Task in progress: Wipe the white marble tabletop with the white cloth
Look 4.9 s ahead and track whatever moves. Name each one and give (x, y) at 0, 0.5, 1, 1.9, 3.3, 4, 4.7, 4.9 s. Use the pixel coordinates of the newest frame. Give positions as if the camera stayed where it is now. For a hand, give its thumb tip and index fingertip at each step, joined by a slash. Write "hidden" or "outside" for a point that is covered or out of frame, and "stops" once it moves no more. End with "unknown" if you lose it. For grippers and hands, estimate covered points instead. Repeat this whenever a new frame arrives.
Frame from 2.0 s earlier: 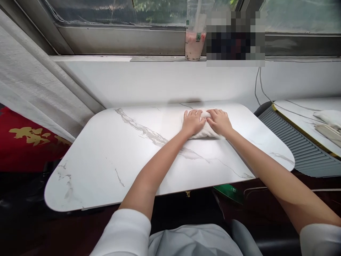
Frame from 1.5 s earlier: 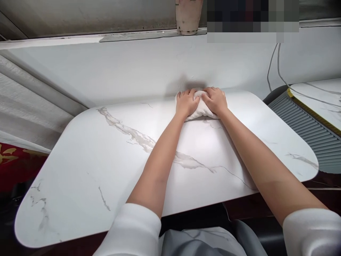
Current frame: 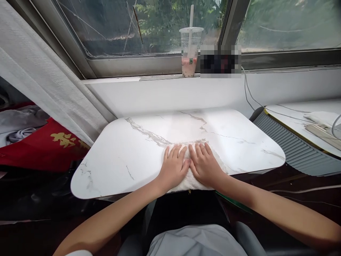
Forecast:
white cloth: (191, 168) (176, 149) (171, 124) (171, 123) (150, 141) (147, 122) (146, 128) (143, 142)
left hand: (186, 159)/(187, 148) (172, 137)/(175, 133) (168, 116)/(169, 115) (167, 117)/(168, 115) (146, 134)/(149, 129) (142, 116)/(145, 113) (142, 123)/(144, 119) (139, 134)/(142, 129)
right hand: (189, 159)/(189, 146) (177, 139)/(175, 131) (172, 117)/(170, 115) (172, 119)/(171, 114) (149, 134)/(148, 129) (147, 115)/(147, 115) (146, 123)/(146, 121) (143, 135)/(144, 130)

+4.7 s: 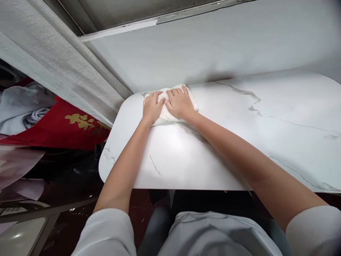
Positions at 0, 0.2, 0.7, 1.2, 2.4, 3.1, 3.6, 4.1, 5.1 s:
white cloth: (168, 107) (166, 126) (154, 168) (136, 159) (149, 99) (144, 103) (131, 129) (134, 161) (153, 108)
left hand: (162, 99)/(164, 94) (161, 115)/(163, 108) (147, 159)/(150, 146) (130, 149)/(134, 138) (143, 92)/(145, 87) (139, 97)/(142, 91) (125, 120)/(127, 112) (125, 153)/(129, 141) (146, 101)/(148, 97)
right hand: (168, 100)/(167, 96) (165, 117)/(165, 109) (150, 167)/(149, 146) (130, 158)/(131, 140) (144, 83)/(151, 89) (145, 98)/(147, 92) (128, 125)/(132, 113) (129, 162)/(132, 142) (150, 100)/(151, 98)

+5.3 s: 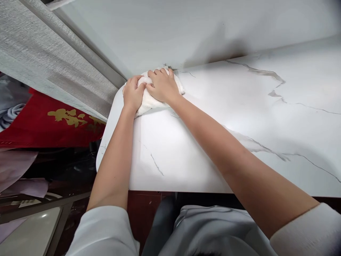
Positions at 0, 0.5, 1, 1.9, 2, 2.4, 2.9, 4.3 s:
white cloth: (151, 92) (153, 88) (155, 96) (185, 145) (190, 150) (201, 153) (197, 114) (193, 83)
left hand: (143, 84)/(146, 79) (143, 78)/(144, 74) (146, 88)/(148, 81) (175, 135)/(177, 123) (182, 141)/(183, 128) (192, 142)/(195, 127) (190, 101)/(192, 93) (190, 71)/(190, 68)
right hand: (148, 82)/(151, 81) (148, 76)/(150, 75) (153, 86)/(153, 83) (185, 139)/(181, 128) (192, 146)/(187, 132) (201, 147)/(194, 131) (198, 102)/(193, 95) (187, 70)/(186, 70)

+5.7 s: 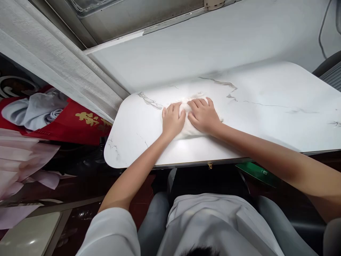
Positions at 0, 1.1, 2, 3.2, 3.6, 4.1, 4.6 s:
white cloth: (189, 119) (201, 117) (197, 88) (204, 111) (211, 127) (219, 140) (216, 123)
left hand: (182, 110)/(184, 104) (196, 110)/(198, 101) (191, 79)/(193, 76) (197, 102)/(200, 96) (205, 118)/(205, 109) (213, 129)/(213, 118) (209, 114)/(212, 106)
right hand: (191, 112)/(187, 106) (202, 108)/(197, 102) (194, 76)/(194, 76) (208, 102)/(203, 96) (215, 118)/(209, 110) (221, 130)/(216, 118) (217, 115)/(211, 106)

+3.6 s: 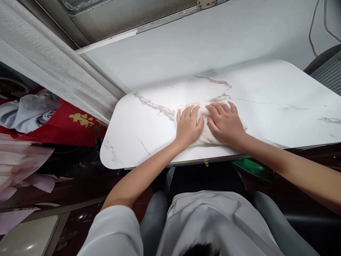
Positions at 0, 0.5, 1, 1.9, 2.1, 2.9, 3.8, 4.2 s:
white cloth: (207, 126) (214, 138) (212, 122) (205, 92) (204, 88) (204, 84) (215, 118) (223, 130)
left hand: (200, 116)/(201, 108) (209, 127)/(208, 116) (205, 113)/(207, 104) (198, 87)/(201, 83) (198, 82)/(200, 78) (198, 77)/(200, 73) (209, 108)/(209, 101) (217, 120)/(217, 109)
right hand: (210, 117)/(204, 108) (216, 128)/(211, 117) (212, 113)/(207, 105) (205, 86)/(202, 83) (203, 82)/(202, 79) (202, 75)/(199, 72) (219, 109)/(213, 102) (227, 121)/(221, 110)

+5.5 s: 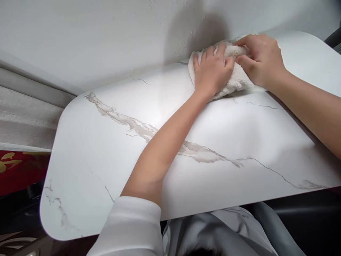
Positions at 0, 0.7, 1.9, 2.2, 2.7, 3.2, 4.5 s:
white cloth: (229, 70) (231, 65) (332, 171) (326, 136) (316, 84) (302, 58) (333, 164)
left hand: (227, 58)/(230, 48) (224, 55)/(223, 45) (335, 156)/(324, 132) (329, 121)/(323, 106) (319, 69)/(313, 63) (309, 40)/(305, 30) (336, 153)/(327, 125)
right hand: (239, 60)/(232, 49) (237, 54)/(230, 43) outside/(337, 128) (338, 122)/(320, 97) (328, 70)/(313, 54) (313, 42)/(302, 31) outside

